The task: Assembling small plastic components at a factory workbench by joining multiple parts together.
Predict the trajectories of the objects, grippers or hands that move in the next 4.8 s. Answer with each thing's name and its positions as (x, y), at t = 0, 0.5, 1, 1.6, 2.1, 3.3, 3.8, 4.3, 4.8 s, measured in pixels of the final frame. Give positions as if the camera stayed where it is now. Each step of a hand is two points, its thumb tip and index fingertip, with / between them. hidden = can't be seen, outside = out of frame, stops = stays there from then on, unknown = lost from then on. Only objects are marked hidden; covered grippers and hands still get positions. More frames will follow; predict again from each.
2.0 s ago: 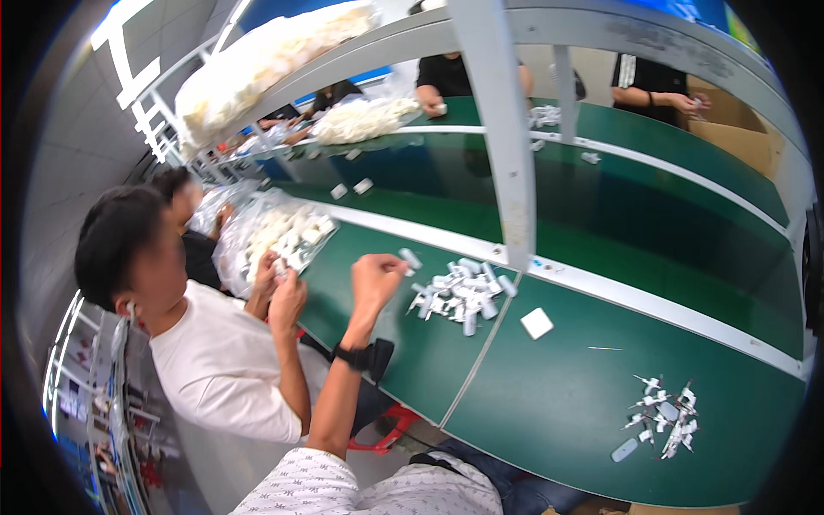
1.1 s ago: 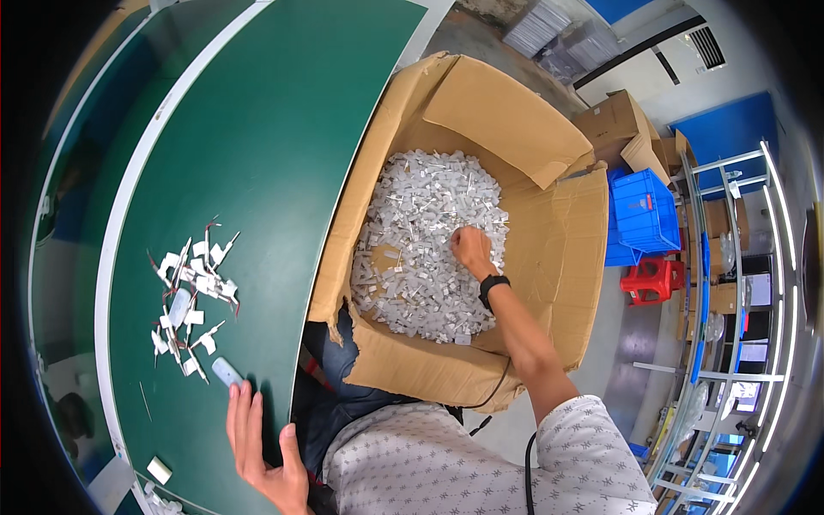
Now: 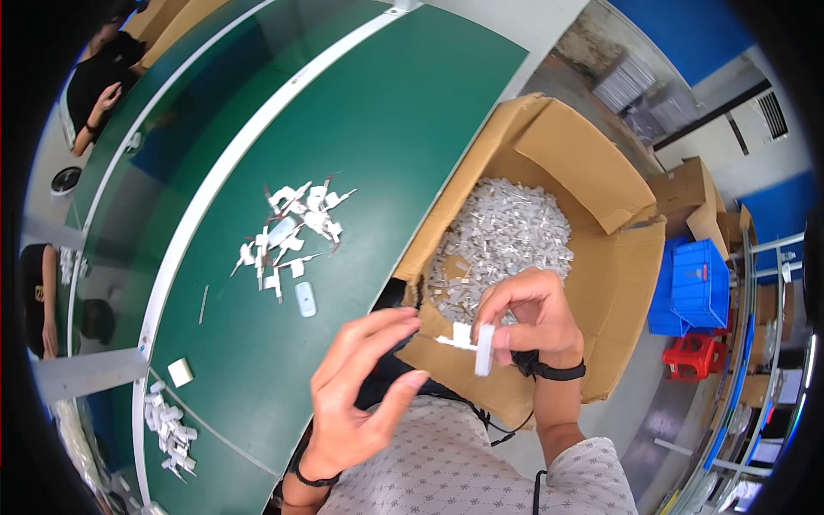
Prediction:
white wired component with oval cap: (474, 346) (392, 358) (383, 392) (417, 372) (162, 466) hidden hidden hidden hidden
white wired component with oval cap: hidden hidden hidden hidden hidden hidden (482, 267) (397, 365) (391, 384)
left hand: (411, 367)/(404, 327) (378, 370)/(374, 359) (381, 374)/(375, 370) (385, 375)/(387, 370) (171, 477)/(169, 479) (333, 360)/(329, 354) (368, 361)/(359, 335) (388, 369)/(377, 360) (384, 377)/(384, 366)
right hand: (490, 338)/(485, 326) (414, 393)/(405, 318) (396, 396)/(392, 372) (417, 396)/(414, 352) (518, 263)/(515, 245) (508, 280)/(509, 281) (496, 261)/(498, 262) (426, 369)/(431, 339) (402, 391)/(393, 360)

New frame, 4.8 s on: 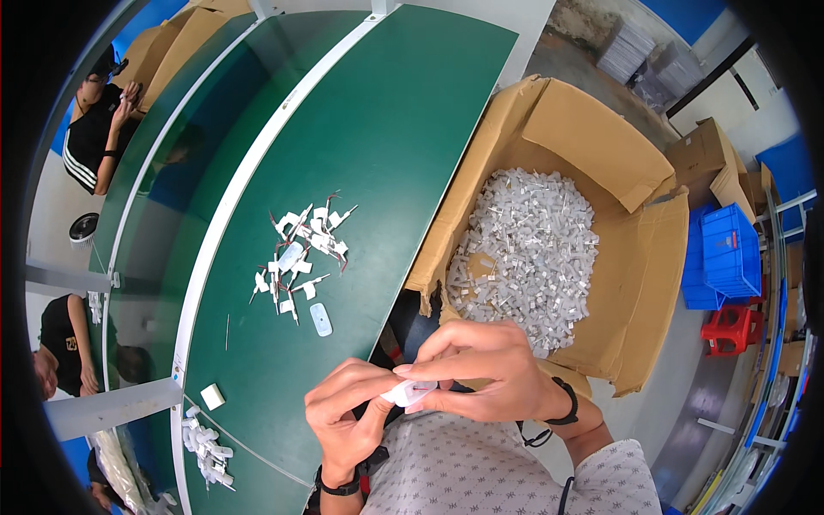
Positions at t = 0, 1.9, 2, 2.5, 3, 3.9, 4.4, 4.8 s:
white wired component with oval cap: hidden hidden hidden hidden hidden (475, 318) (418, 387) (404, 388)
left hand: (403, 386)/(402, 375) (371, 363)/(375, 361) (366, 365)/(371, 365) unknown
right hand: (419, 399)/(406, 370) (535, 258)/(536, 256) (527, 263)/(530, 259) (530, 255)/(532, 255) (522, 257)/(526, 256) (495, 311)/(487, 306) (430, 378)/(417, 382) (438, 378)/(424, 344)

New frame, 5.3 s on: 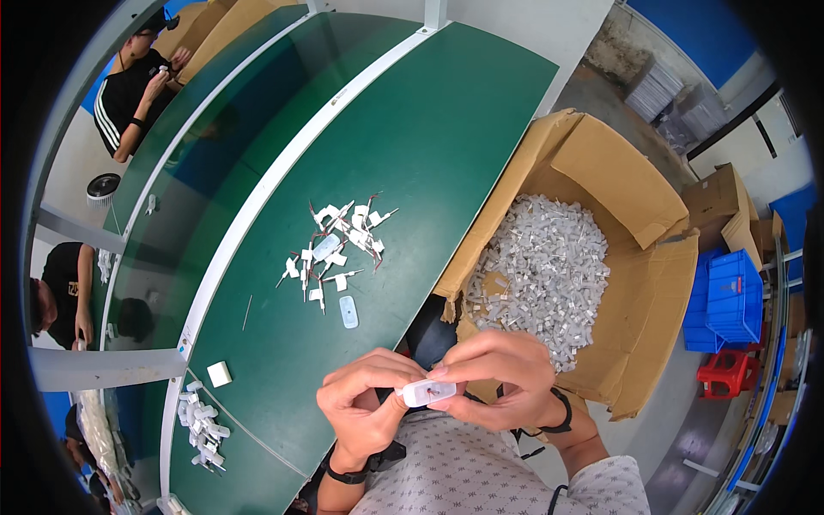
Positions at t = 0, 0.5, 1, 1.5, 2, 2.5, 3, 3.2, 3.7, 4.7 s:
white wired component with oval cap: (427, 393) (335, 374) (202, 478) stops
white wired component with oval cap: hidden hidden hidden hidden hidden (480, 312) (432, 383) (428, 393) (423, 390) hidden
left hand: (425, 384)/(414, 379) (316, 388)/(306, 383) (205, 490)/(199, 496) (376, 366)/(376, 357) (368, 364)/(368, 365) (449, 363)/(436, 317) (421, 383)/(417, 374) (422, 386)/(414, 383) (419, 379)/(418, 378) (173, 457)/(168, 453)
right hand: (438, 396)/(437, 374) (473, 342)/(475, 294) (537, 305)/(534, 286) (575, 226)/(574, 227) (538, 272)/(545, 273) (503, 310)/(511, 300) (441, 403)/(438, 362) (435, 403)/(430, 371) (436, 399)/(434, 377) (575, 278)/(573, 266)

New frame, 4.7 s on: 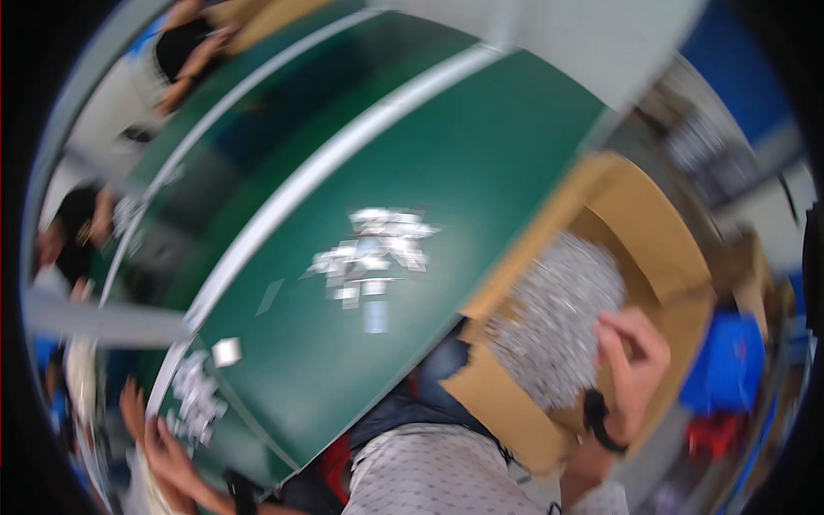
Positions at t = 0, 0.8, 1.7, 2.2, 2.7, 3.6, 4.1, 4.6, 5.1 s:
white wired component with oval cap: hidden hidden (487, 380) (454, 415) (449, 417) (459, 413) (174, 410) hidden hidden
left hand: (162, 421)/(156, 416) (395, 376)/(397, 374) (472, 399)/(455, 365) (447, 408)/(438, 402) (448, 409)/(439, 404) (426, 412)/(443, 408) (188, 421)/(184, 417) (155, 443)/(152, 443) (381, 384)/(381, 377)
right hand: (601, 330)/(602, 318) (538, 315)/(541, 318) (498, 373)/(502, 367) (455, 426)/(456, 399) (456, 425)/(459, 403) (459, 421)/(459, 399) (557, 356)/(558, 322) (614, 304)/(616, 288) (542, 324)/(539, 321)

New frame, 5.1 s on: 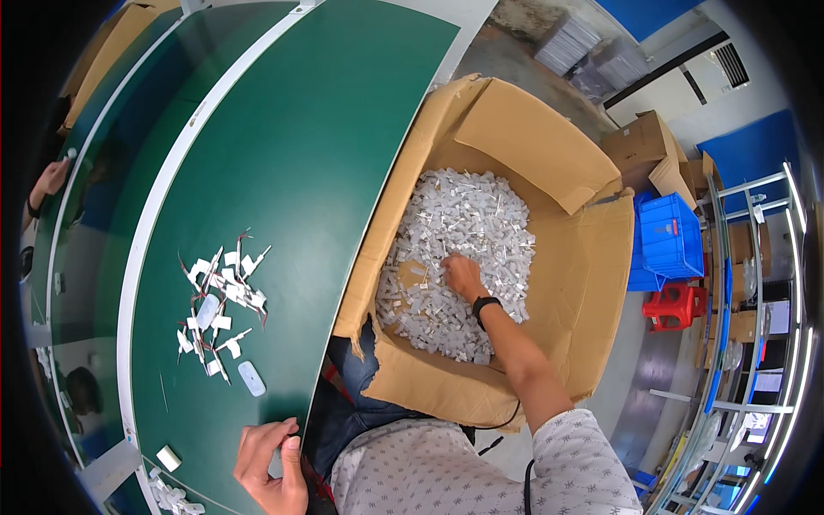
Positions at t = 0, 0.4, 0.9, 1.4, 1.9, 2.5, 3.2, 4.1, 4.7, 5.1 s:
white wired component with oval cap: hidden hidden (418, 406) (367, 449) (359, 472) (366, 448) hidden hidden hidden hidden
left hand: (294, 436)/(291, 428) (297, 424)/(295, 418) (386, 441)/(370, 409) (354, 449)/(346, 449) (337, 458)/(343, 460) (327, 457)/(330, 455) outside (310, 411)/(306, 413) stops
right hand: (450, 270)/(446, 268) (444, 273)/(444, 266) (429, 396)/(420, 389) (373, 463)/(356, 442) (368, 478)/(355, 465) (383, 460)/(361, 423) (493, 280)/(492, 263) (414, 307)/(421, 299) (415, 310)/(420, 301) (418, 295)/(420, 294)

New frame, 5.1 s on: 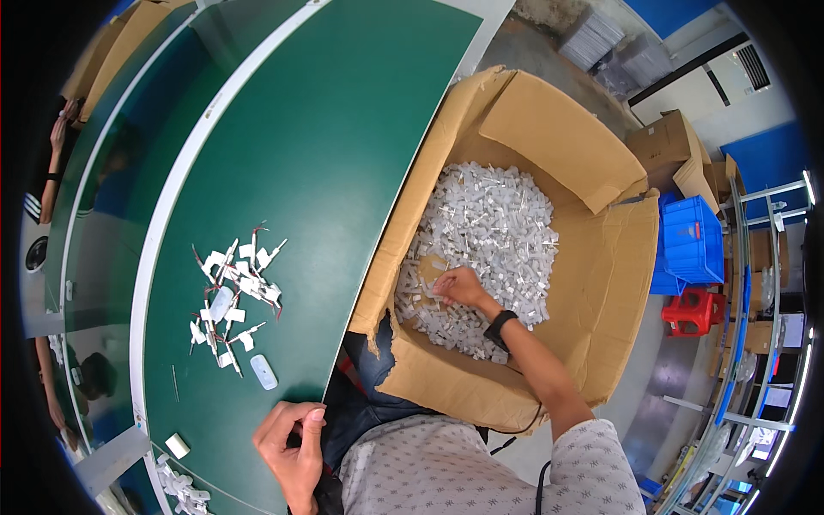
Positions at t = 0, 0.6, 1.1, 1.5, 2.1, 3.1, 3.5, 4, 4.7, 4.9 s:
white wired component with oval cap: (440, 297) (388, 385) (341, 351) (351, 402) (343, 430) hidden hidden hidden hidden hidden
pale blue oval plastic cap: hidden (370, 400) (243, 396) (234, 405) stops
white wired component with oval cap: hidden hidden hidden hidden hidden hidden hidden hidden (378, 422) (372, 441)
left hand: (319, 408)/(317, 407) (367, 406)/(363, 377) (246, 412)/(240, 401) (284, 436)/(253, 422) (324, 456)/(306, 453) outside (245, 448)/(238, 436) (309, 415)/(302, 408) (372, 422)/(364, 413) (366, 432)/(360, 427)
right hand: (434, 291)/(437, 290) (396, 399)/(389, 392) (362, 356)/(342, 340) (368, 389)/(350, 384) (363, 414)/(350, 412) (495, 288)/(487, 278) (444, 270)/(443, 266) (451, 282)/(452, 279) (396, 425)/(389, 413) (400, 442)/(393, 438)

